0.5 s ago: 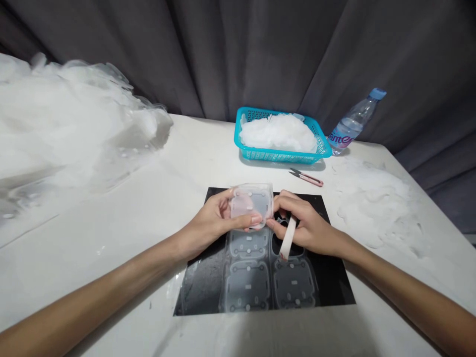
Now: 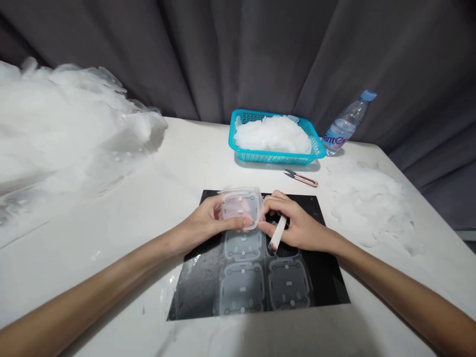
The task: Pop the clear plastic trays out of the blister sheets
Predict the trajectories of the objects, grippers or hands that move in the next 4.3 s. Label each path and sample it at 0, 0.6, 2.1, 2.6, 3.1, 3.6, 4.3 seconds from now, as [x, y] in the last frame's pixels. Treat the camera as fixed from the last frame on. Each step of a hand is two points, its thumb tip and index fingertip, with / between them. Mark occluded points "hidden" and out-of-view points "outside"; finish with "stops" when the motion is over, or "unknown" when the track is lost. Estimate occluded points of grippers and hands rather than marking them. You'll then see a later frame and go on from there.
clear blister sheet: [266, 276] [266, 276] [266, 276] [259, 266] [258, 268] [258, 270] [259, 278]
flat white blade tool: [278, 233] [277, 229] [271, 214] [312, 226] [293, 244] [287, 249] [293, 252]
left hand: [256, 222]/[251, 213] [252, 216]/[252, 208] [242, 205]/[232, 176] [242, 261]/[255, 237] [243, 261]/[254, 231] [245, 261]/[249, 228] [245, 264]/[249, 226]
right hand: [259, 224]/[266, 228] [262, 219]/[268, 225] [266, 199]/[260, 191] [302, 211]/[264, 215] [258, 245]/[253, 242] [257, 250]/[250, 253] [264, 250]/[257, 252]

